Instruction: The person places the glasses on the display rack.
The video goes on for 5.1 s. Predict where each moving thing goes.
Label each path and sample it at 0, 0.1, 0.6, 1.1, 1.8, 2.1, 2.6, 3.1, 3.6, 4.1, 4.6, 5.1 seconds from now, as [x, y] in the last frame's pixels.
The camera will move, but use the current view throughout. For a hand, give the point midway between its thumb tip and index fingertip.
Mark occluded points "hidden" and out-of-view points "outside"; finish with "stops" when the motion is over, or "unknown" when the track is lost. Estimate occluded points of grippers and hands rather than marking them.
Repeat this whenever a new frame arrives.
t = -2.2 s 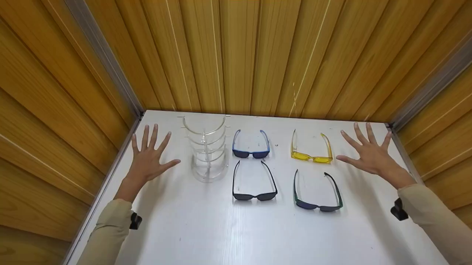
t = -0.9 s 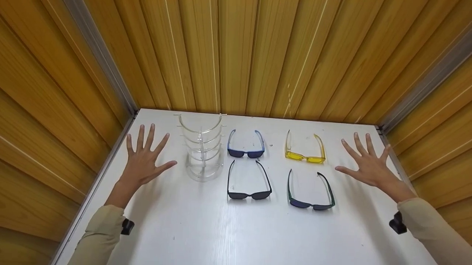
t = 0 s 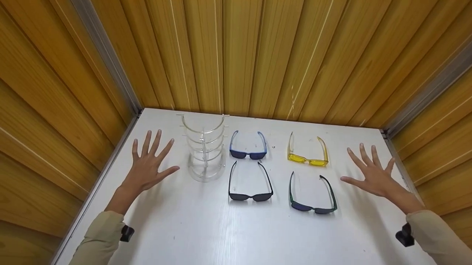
black sunglasses: [250, 197] [250, 197] [250, 197] [250, 197] [250, 197] [250, 197] [250, 197] [250, 197] [249, 197] [247, 197] [245, 197] [241, 200]
left hand: [179, 156] [179, 157] [179, 157] [184, 163] [194, 167] [202, 168] [215, 172] [225, 179] [233, 183] [233, 184] [230, 184] [225, 189]
right hand: [349, 165] [347, 165] [339, 165] [328, 169] [310, 168] [303, 171] [297, 171] [280, 176] [274, 184] [272, 190] [271, 191] [267, 191]

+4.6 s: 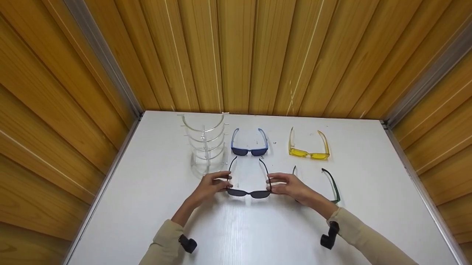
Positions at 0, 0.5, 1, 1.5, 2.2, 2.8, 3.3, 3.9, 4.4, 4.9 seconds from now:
black sunglasses: [249, 193] [245, 196] [234, 200] [226, 201] [216, 193] [212, 184] [212, 178] [211, 175] [209, 169] [207, 164]
left hand: [233, 180] [228, 186] [217, 191] [208, 193] [198, 186] [194, 177] [194, 171] [193, 171] [191, 164] [190, 160]
right hand: [274, 186] [270, 186] [260, 190] [251, 190] [240, 183] [236, 175] [236, 170] [235, 166] [235, 163] [233, 161]

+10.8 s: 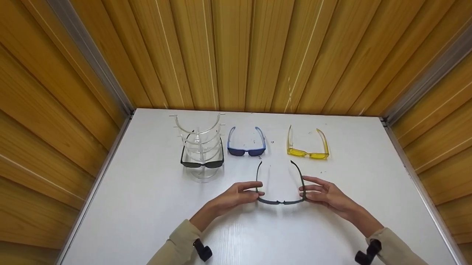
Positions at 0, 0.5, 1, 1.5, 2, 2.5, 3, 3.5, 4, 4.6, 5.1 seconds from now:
green-framed sunglasses: [281, 202] [265, 203] [251, 199] [241, 200] [231, 196] [224, 197] [215, 196] [209, 189] [207, 177] [203, 164] [202, 159]
left hand: [263, 193] [245, 193] [232, 190] [221, 189] [211, 187] [203, 188] [194, 189] [188, 181] [184, 170] [181, 159] [181, 153]
right hand: [308, 188] [292, 187] [280, 184] [270, 185] [260, 182] [252, 182] [243, 182] [238, 177] [235, 169] [232, 160] [231, 157]

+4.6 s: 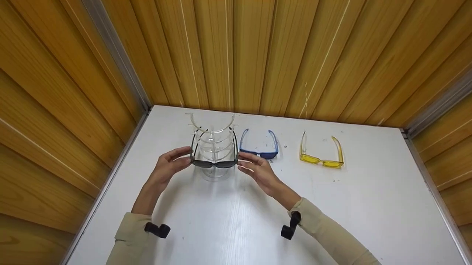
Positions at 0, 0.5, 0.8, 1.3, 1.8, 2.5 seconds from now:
left hand: [194, 157] [194, 151] [194, 148] [195, 148] [192, 147] [193, 161]
right hand: [244, 161] [242, 158] [241, 158] [241, 159] [245, 158] [260, 164]

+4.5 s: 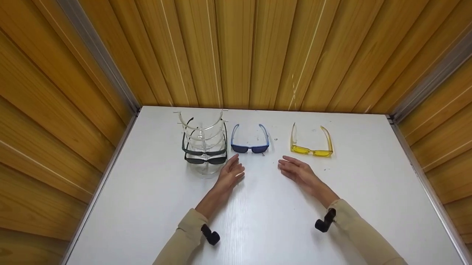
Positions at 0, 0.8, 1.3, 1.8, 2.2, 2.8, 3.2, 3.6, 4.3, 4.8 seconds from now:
blue-framed sunglasses: [250, 149] [250, 149] [250, 149] [251, 149] [256, 154] [262, 160] [262, 163] [265, 167] [265, 181] [267, 185]
left hand: [245, 165] [248, 158] [248, 154] [246, 154] [244, 158] [249, 162] [247, 164] [245, 166] [245, 170] [246, 173]
right hand: [288, 163] [281, 153] [275, 149] [274, 151] [279, 154] [284, 160] [286, 163] [288, 165] [290, 177] [292, 180]

